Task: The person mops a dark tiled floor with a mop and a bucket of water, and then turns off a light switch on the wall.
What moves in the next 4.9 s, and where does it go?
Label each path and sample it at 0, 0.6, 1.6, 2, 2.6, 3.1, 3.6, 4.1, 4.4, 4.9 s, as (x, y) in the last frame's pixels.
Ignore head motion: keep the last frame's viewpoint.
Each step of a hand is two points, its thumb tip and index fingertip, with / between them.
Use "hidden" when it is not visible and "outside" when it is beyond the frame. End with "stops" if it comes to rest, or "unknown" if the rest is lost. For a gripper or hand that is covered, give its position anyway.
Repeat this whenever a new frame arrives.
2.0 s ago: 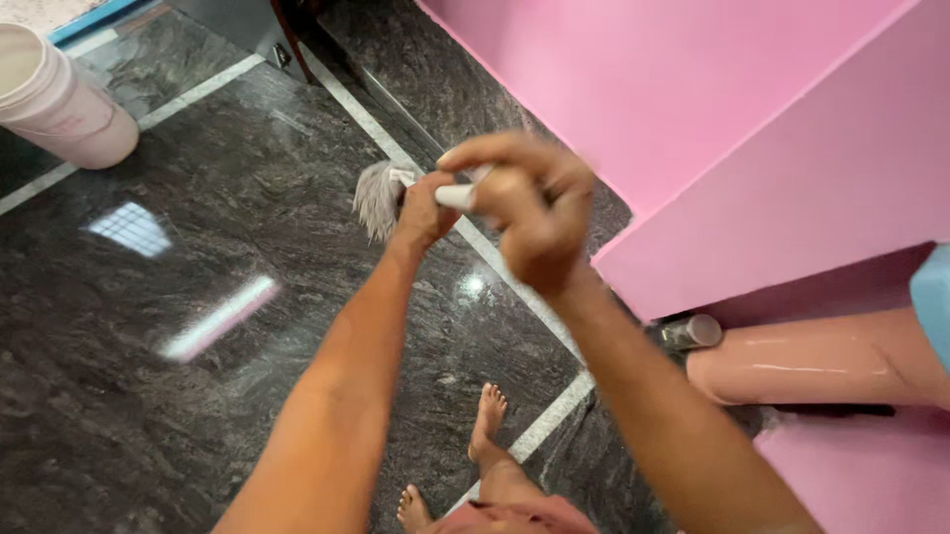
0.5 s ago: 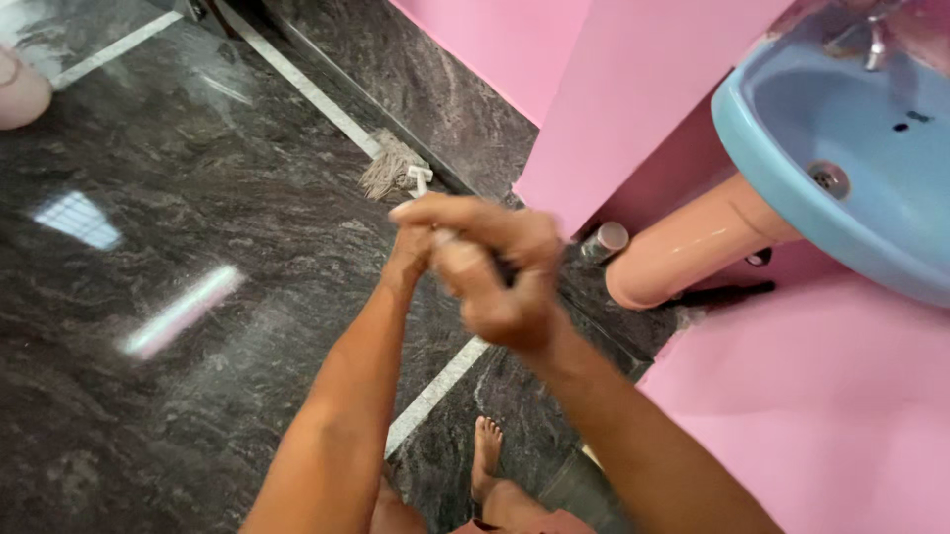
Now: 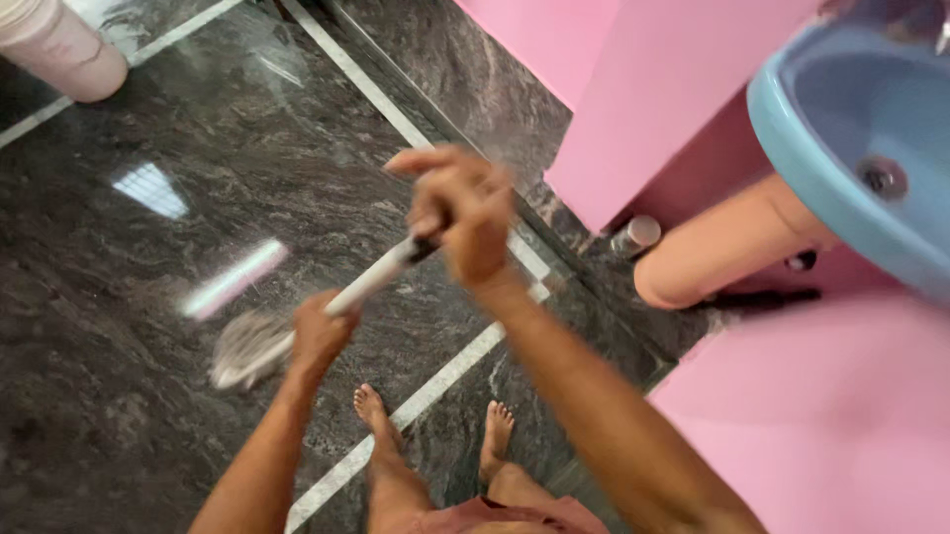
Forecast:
string mop with white handle and black grip: (344, 301) (418, 329) outside (658, 519) outside outside (651, 513) outside outside (403, 413)
left hand: (351, 308)/(354, 314) (449, 300)/(438, 287) (382, 482)/(373, 482) (677, 462)/(666, 454) (535, 495)/(519, 489) (472, 462)/(460, 464) (622, 418)/(605, 417) (387, 488)/(381, 488) (401, 477)/(392, 466) (461, 348)/(458, 345)
right hand: (434, 168)/(401, 171) (513, 430)/(463, 428) (498, 484)/(473, 479) outside (788, 515)/(766, 533) outside outside outside outside outside

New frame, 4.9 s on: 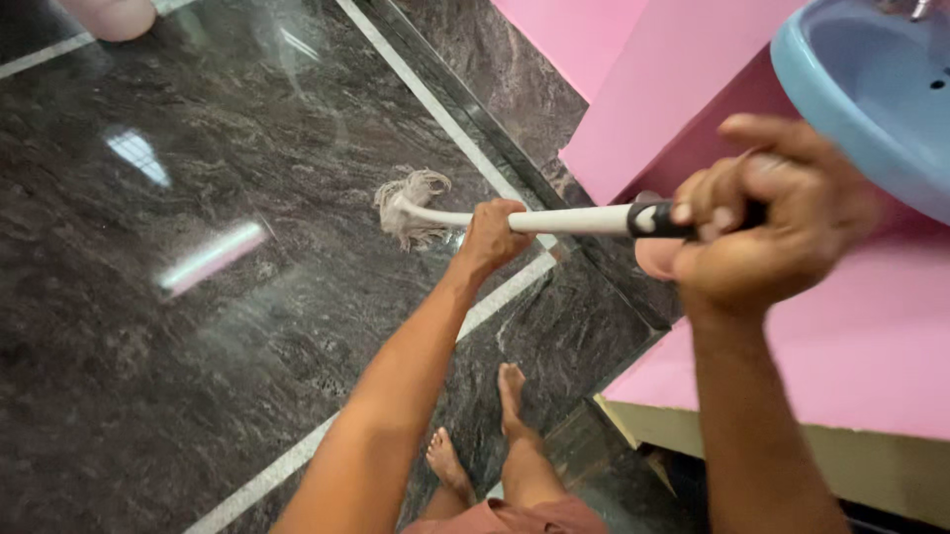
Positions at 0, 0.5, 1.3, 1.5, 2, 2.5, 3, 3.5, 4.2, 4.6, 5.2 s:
string mop with white handle and black grip: (517, 223) (323, 265) (334, 95) (341, 131) (127, 106) (38, 49) (103, 20) outside outside outside outside
left hand: (530, 226)/(526, 226) (340, 270)/(326, 283) (353, 130)/(350, 144) (357, 162)/(355, 177) (171, 143)/(176, 165) (117, 122)/(118, 138) (157, 119)/(146, 135) (77, 38)/(69, 36) (68, 37)/(67, 45) (117, 91)/(119, 95) outside
right hand: (774, 182)/(733, 152) (443, 164)/(418, 190) outside outside outside outside outside outside outside outside outside

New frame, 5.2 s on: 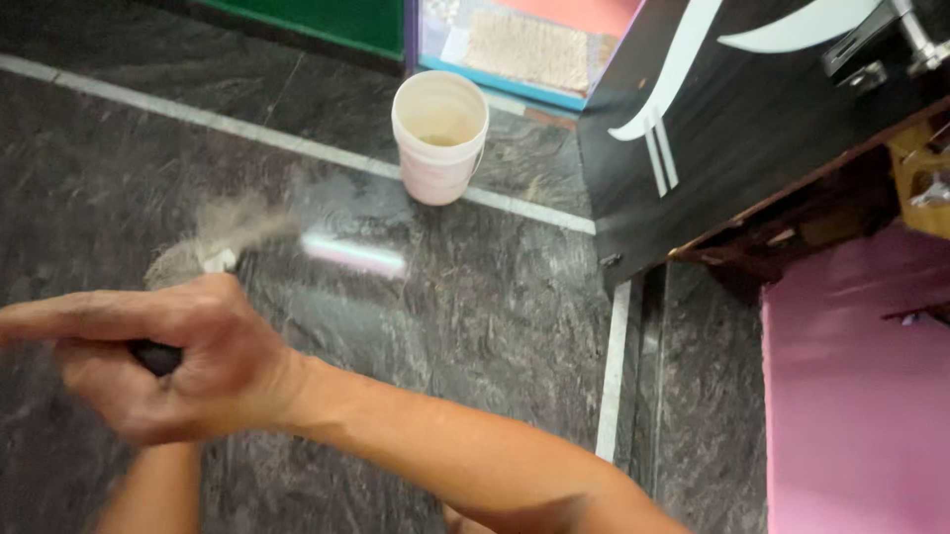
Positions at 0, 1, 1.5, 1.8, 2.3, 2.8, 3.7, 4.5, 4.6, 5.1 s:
string mop with white handle and black grip: (190, 309) (181, 189) (198, 149) (161, 310) outside outside outside (215, 60) (220, 84) outside
left hand: (244, 331)/(230, 327) (240, 228)/(231, 233) (236, 198)/(225, 209) (208, 345)/(201, 352) (253, 54)/(236, 70) (243, 39)/(229, 33) (213, 71)/(203, 81) (274, 123)/(265, 132) (281, 145)/(266, 157) (331, 38)/(323, 38)
right hand: (110, 354)/(18, 323) outside outside (159, 125)/(129, 129) outside outside outside outside outside outside

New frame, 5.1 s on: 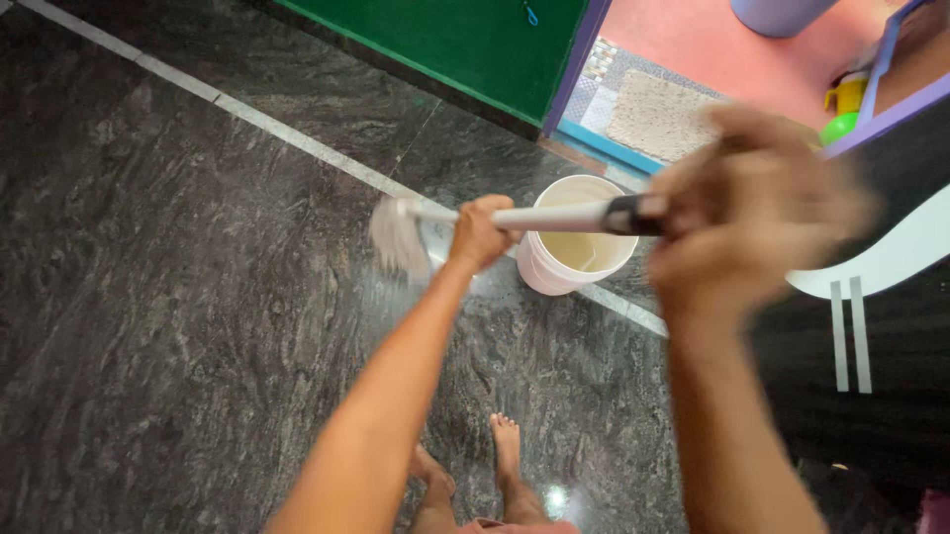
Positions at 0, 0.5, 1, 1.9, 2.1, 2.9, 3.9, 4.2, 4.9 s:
string mop with white handle and black grip: (502, 220) (325, 277) (220, 341) (211, 123) (212, 8) (10, 35) (98, 151) (120, 159) (5, 139)
left hand: (516, 223)/(508, 222) (348, 275)/(338, 274) (294, 296)/(282, 297) (260, 124)/(237, 109) (252, 36)/(219, 16) outside outside outside outside
right hand: (700, 154)/(657, 136) (419, 144)/(381, 138) (121, 385)/(55, 382) (43, 99)/(18, 35) outside outside (159, 199)/(173, 196) (179, 205)/(183, 196) (59, 206)/(51, 200)

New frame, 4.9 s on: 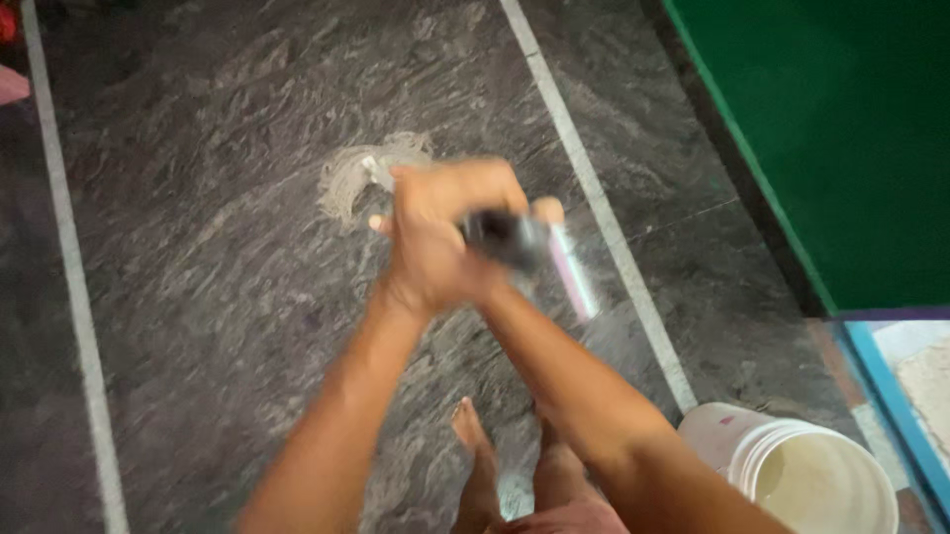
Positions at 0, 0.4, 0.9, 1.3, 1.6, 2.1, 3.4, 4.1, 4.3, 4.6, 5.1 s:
string mop with white handle and black grip: (430, 205) (460, 152) (568, 166) (570, 168) (474, 247) (532, 207) (537, 189) (758, 117) (729, 103) (793, 78) (880, 32)
left hand: (564, 212)/(518, 225) (461, 179)/(473, 120) (548, 181)/(548, 175) (541, 189)/(527, 185) (455, 260)/(442, 258) (495, 193)/(503, 181) (504, 212)/(489, 224) (730, 163)/(705, 152) (699, 146)/(679, 141) (725, 124)/(719, 123) (807, 91)/(790, 91)
right hand: (401, 224)/(398, 209) (488, 84)/(497, 45) (914, 91)/(824, 77) (800, 111)/(780, 85) (664, 182)/(638, 169) (783, 128)/(708, 192) (795, 39)/(761, 20) (904, 136)/(871, 107) (769, 116)/(765, 78) (919, 8)/outside outside

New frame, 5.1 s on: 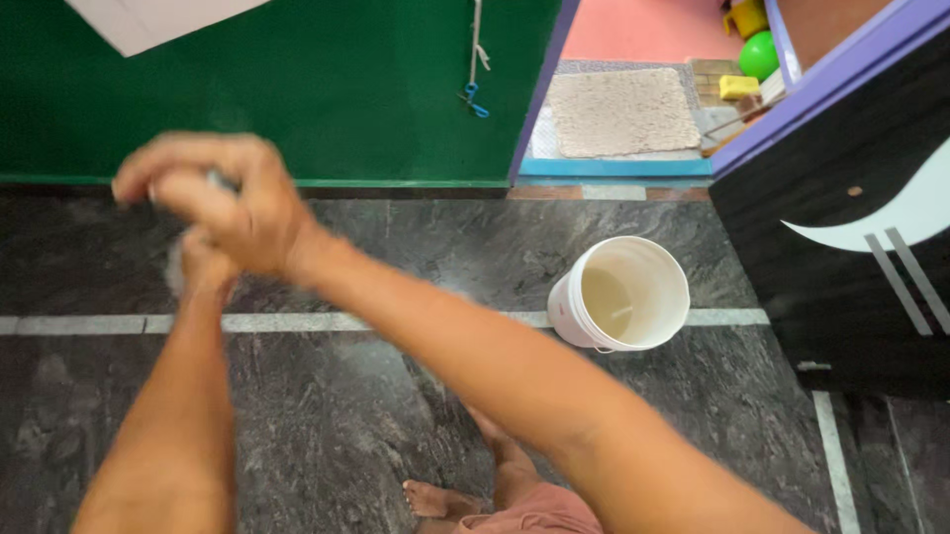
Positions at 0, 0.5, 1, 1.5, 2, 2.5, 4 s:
string mop with white handle and black grip: (205, 223) (342, 240) (370, 222) (427, 217) (557, 304) (538, 336) (716, 319)
left hand: (262, 225)/(258, 231) (357, 251)/(353, 243) (398, 232)/(387, 224) (427, 221)/(416, 219) (557, 289)/(542, 279) (518, 297)/(508, 289) (666, 286)/(642, 280)
right hand: (165, 188)/(129, 197) (391, 158)/(342, 169) (451, 187)/(413, 189) (545, 104)/(514, 107) (894, 294)/(877, 290) (785, 331)/(749, 321) outside

